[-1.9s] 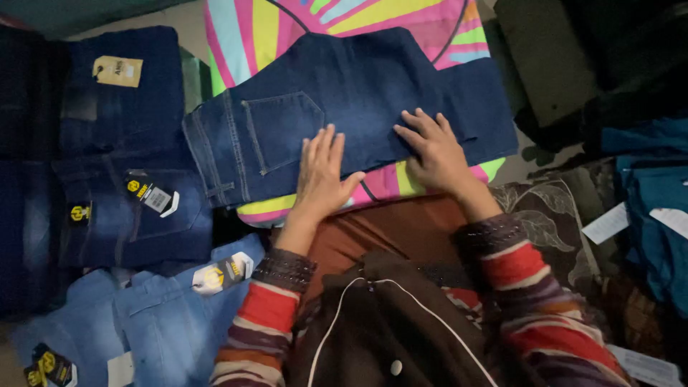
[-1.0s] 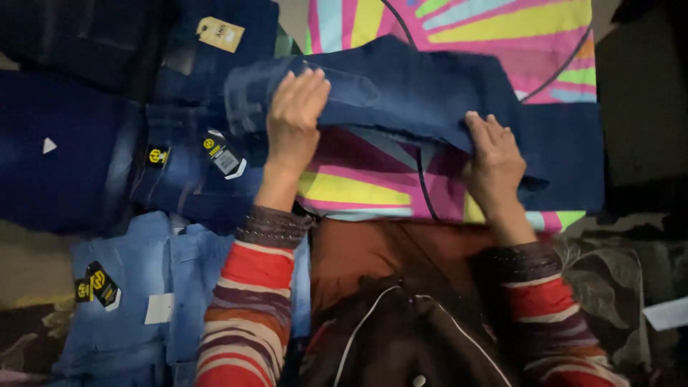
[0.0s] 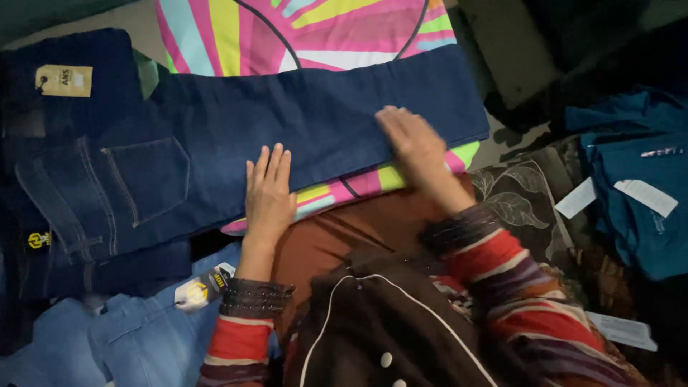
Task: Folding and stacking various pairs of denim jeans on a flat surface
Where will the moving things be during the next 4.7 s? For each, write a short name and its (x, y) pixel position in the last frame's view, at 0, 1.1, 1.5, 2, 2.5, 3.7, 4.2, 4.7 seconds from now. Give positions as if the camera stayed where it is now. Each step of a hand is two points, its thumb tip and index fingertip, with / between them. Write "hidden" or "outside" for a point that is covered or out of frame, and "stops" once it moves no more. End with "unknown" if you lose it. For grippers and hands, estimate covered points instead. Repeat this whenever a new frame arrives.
faded dark blue jeans with white label: (263, 140) (269, 126) (241, 131) (229, 138) (244, 127) (236, 148) (223, 152) (230, 136)
left hand: (289, 195)/(287, 153) (293, 123)/(310, 112) (194, 191)/(204, 161) (254, 187)/(252, 165) (242, 182)/(247, 171) (291, 126)/(283, 106) (280, 126)/(257, 98) (279, 138)/(259, 110)
right hand: (391, 129)/(379, 114) (418, 115)/(408, 97) (417, 121)/(399, 104) (427, 100)/(442, 83) (431, 102)/(448, 89) (302, 160)/(293, 129) (403, 99)/(419, 64) (433, 76)/(462, 70)

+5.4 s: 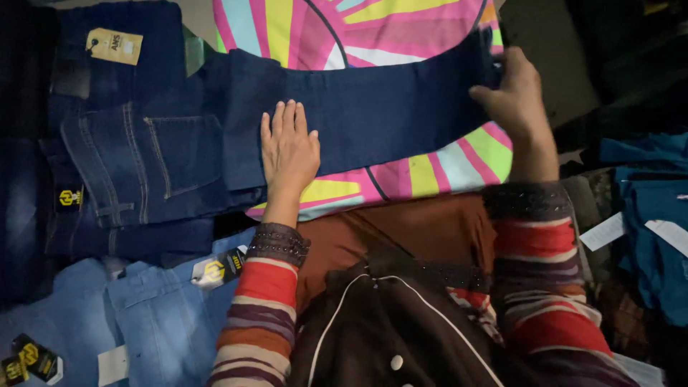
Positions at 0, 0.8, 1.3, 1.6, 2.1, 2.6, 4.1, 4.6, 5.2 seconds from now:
faded dark blue jeans with white label: (263, 129) (236, 139) (238, 129) (237, 135) (256, 133) (299, 128) (264, 135) stops
left hand: (314, 134)/(296, 105) (314, 133)/(297, 104) (313, 134)/(295, 104) (315, 133)/(299, 105) (314, 130)/(304, 109) (362, 132)/(347, 102) (346, 117)/(346, 109) (357, 132)/(354, 107) (354, 135)/(349, 112)
right hand: (479, 92)/(489, 58) (342, 145)/(343, 130) (351, 95)/(355, 57) (380, 134)/(382, 108) (392, 123)/(403, 109) (523, 115)/(531, 93) (369, 148)/(359, 131) (385, 114)/(394, 81) (401, 130)/(403, 104)

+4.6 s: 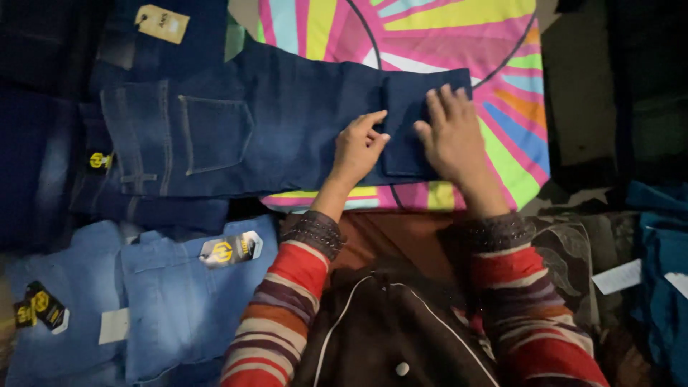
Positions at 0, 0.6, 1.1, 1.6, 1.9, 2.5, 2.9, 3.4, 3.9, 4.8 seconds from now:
faded dark blue jeans with white label: (290, 124) (288, 129) (297, 128) (349, 129) (357, 132) (347, 136) (345, 126) (342, 131) (299, 130) (296, 130)
left hand: (385, 138)/(386, 113) (381, 141)/(380, 117) (357, 156)/(343, 123) (380, 135)/(366, 96) (348, 84)/(332, 46) (419, 136)/(416, 103) (337, 138)/(322, 111) (329, 140)/(311, 113) stops
right hand: (416, 124)/(430, 93) (428, 141)/(434, 117) (447, 126)/(474, 113) (488, 136)/(518, 94) (452, 125)/(475, 86) (451, 133)/(465, 101) (503, 126)/(529, 97) (499, 159)/(518, 130) (407, 121)/(423, 68) (344, 161)/(332, 150)

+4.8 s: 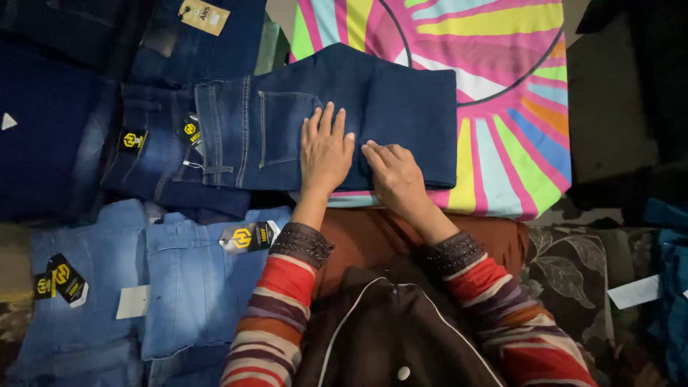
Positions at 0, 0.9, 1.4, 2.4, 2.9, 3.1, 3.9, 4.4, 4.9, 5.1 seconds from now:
faded dark blue jeans with white label: (326, 124) (324, 120) (325, 117) (337, 119) (331, 118) (326, 113) (389, 109) (386, 108) (392, 107) (397, 107)
left hand: (352, 137)/(343, 111) (392, 128)/(377, 87) (312, 127)/(300, 99) (231, 140)/(213, 138) (225, 144)/(215, 128) (211, 120)/(197, 101) (442, 146)/(419, 121) (421, 127)/(420, 113) (374, 125)/(364, 90) (386, 116)/(375, 81)
right hand: (373, 158)/(362, 147) (401, 114)/(412, 72) (395, 149)/(399, 109) (400, 149)/(404, 112) (401, 149)/(405, 112) (399, 148)/(404, 111) (455, 104)/(447, 94) (420, 88)/(443, 91) (429, 103)/(461, 77) (441, 106)/(480, 56)

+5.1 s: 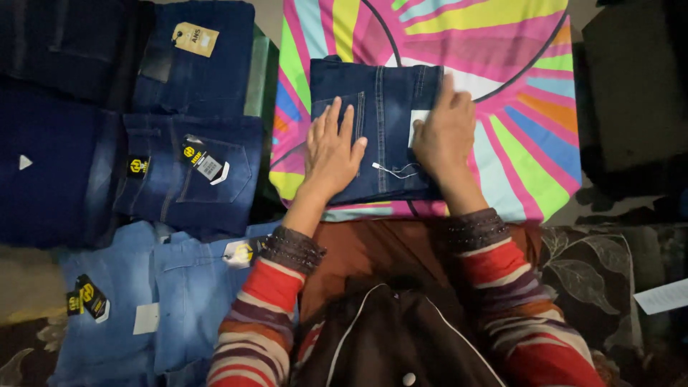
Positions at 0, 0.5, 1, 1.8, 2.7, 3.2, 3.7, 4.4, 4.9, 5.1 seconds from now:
faded dark blue jeans with white label: (374, 131) (375, 137) (373, 135) (371, 143) (398, 153) (390, 158) (392, 161) (390, 167) (383, 177) (382, 184)
left hand: (364, 140)/(350, 108) (361, 96)/(340, 66) (378, 153)/(359, 118) (326, 141)/(288, 110) (384, 142)/(369, 108) (375, 146)/(360, 113) (366, 162)/(353, 127) (365, 163)/(350, 128) (320, 184)/(305, 170) (327, 185)/(310, 169)
right hand: (417, 126)/(449, 76) (392, 130)/(410, 90) (386, 129)/(397, 90) (437, 147)/(452, 93) (389, 171)/(406, 133) (385, 199)/(392, 158) (399, 172)/(414, 135) (412, 144)/(422, 108) (428, 123)/(449, 104) (444, 122)/(462, 107)

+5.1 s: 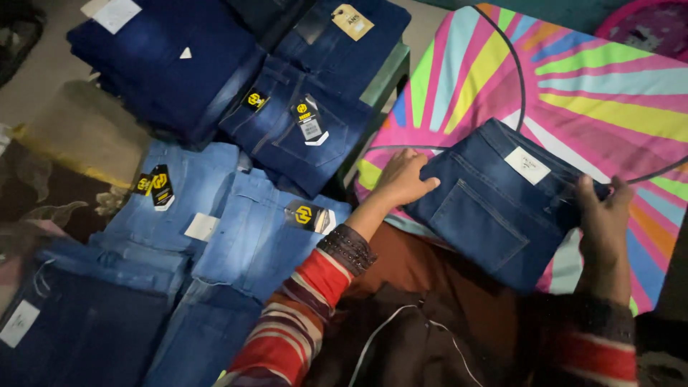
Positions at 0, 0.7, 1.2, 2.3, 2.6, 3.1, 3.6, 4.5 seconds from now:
faded dark blue jeans with white label: (497, 204) (446, 174) (357, 47) (356, 34) stops
plain navy jeans with white label: (81, 331) (81, 331) (81, 331) (81, 331) (118, 263) (101, 304) (414, 180) (549, 195)
left hand: (435, 182)/(425, 163) (377, 188)/(385, 156) (333, 119)/(327, 110) (330, 211)/(332, 206) (162, 220)/(113, 219) (179, 260)/(179, 256) (459, 202)/(471, 181) (401, 163)/(400, 168)
right hand: (579, 183)/(602, 180) (508, 196)/(521, 149) (432, 39)/outside (308, 199)/(302, 190) (305, 251)/(288, 235) (290, 272)/(273, 222) (415, 186)/(418, 188) (534, 254)/(539, 252)

